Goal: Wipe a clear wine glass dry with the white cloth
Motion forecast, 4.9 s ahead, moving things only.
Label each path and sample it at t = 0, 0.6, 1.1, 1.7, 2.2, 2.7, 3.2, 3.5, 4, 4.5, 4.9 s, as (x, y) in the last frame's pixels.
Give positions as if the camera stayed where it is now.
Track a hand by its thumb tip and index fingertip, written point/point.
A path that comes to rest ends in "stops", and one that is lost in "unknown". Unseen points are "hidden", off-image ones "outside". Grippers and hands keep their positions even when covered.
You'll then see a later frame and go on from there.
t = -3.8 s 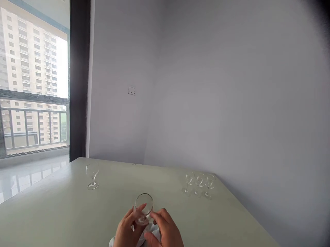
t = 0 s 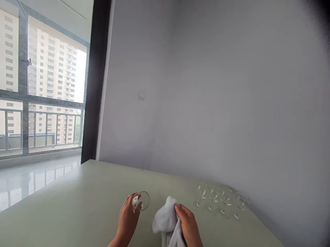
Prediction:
clear wine glass: (141, 202) (149, 207) (157, 214) (166, 221) (165, 225) (165, 223) (169, 224) (168, 231) (169, 223) (161, 209) (161, 203)
white cloth: (168, 221) (150, 216) (158, 227) (171, 232) (170, 232) (170, 234) (172, 239) (175, 238) (190, 215) (178, 220) (163, 205)
left hand: (139, 201)/(139, 198) (140, 209)/(144, 210) (145, 217)/(154, 213) (157, 227)/(161, 222) (161, 231)/(160, 222) (155, 222)/(160, 220) (158, 223)/(164, 219) (162, 240)/(160, 240) (161, 238)/(167, 244) (159, 215)/(158, 225) (162, 218)/(164, 218)
right hand: (173, 204)/(176, 218) (150, 240)/(144, 208) (157, 222)/(156, 225) (171, 232)/(169, 232) (167, 242)/(166, 236) (169, 235)/(166, 232) (175, 225)/(173, 234) outside/(169, 240) (194, 223)/(185, 219) (181, 209)/(181, 217) (161, 216)/(157, 204)

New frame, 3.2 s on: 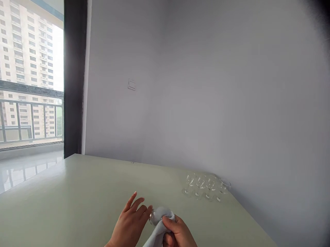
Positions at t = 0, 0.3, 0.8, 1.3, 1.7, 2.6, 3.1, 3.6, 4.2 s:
clear wine glass: (157, 215) (155, 222) (155, 215) (147, 202) (148, 197) (149, 200) (150, 207) (146, 196) (142, 199)
white cloth: (160, 226) (163, 225) (178, 204) (167, 208) (152, 197) (151, 221) (162, 200) (142, 208) (147, 229)
left hand: (147, 213)/(153, 209) (151, 229)/(149, 229) (149, 227)/(156, 231) (148, 206)/(148, 215) (150, 209)/(153, 208) (148, 207)/(151, 216) (146, 209)/(150, 222) (133, 202)/(143, 209) (145, 203)/(147, 203)
right hand: (163, 214)/(161, 221) (164, 242)/(157, 228) (181, 210)/(174, 207) (170, 198)/(170, 206) (149, 207)/(146, 196) (156, 203)/(152, 200) (153, 205)/(150, 196) (140, 219)/(134, 210) (154, 228)/(149, 232)

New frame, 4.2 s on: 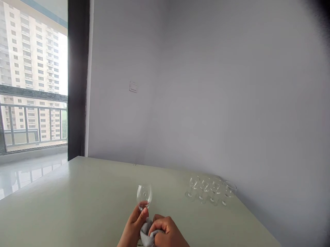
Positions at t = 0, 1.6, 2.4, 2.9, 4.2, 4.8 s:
clear wine glass: (144, 202) (144, 211) (132, 198) (128, 198) (130, 198) (132, 199)
white cloth: (148, 234) (160, 227) (153, 215) (156, 221) (141, 223) (150, 228)
left hand: (147, 207)/(149, 207) (152, 226)/(152, 224) (145, 205)/(144, 204) (136, 200)/(134, 198) (135, 202)/(134, 204) (139, 206)/(139, 202)
right hand: (156, 233)/(150, 237) (162, 205)/(159, 215) (146, 224)/(145, 225) (166, 204)/(159, 209) (136, 236)/(131, 230) (154, 218)/(147, 216)

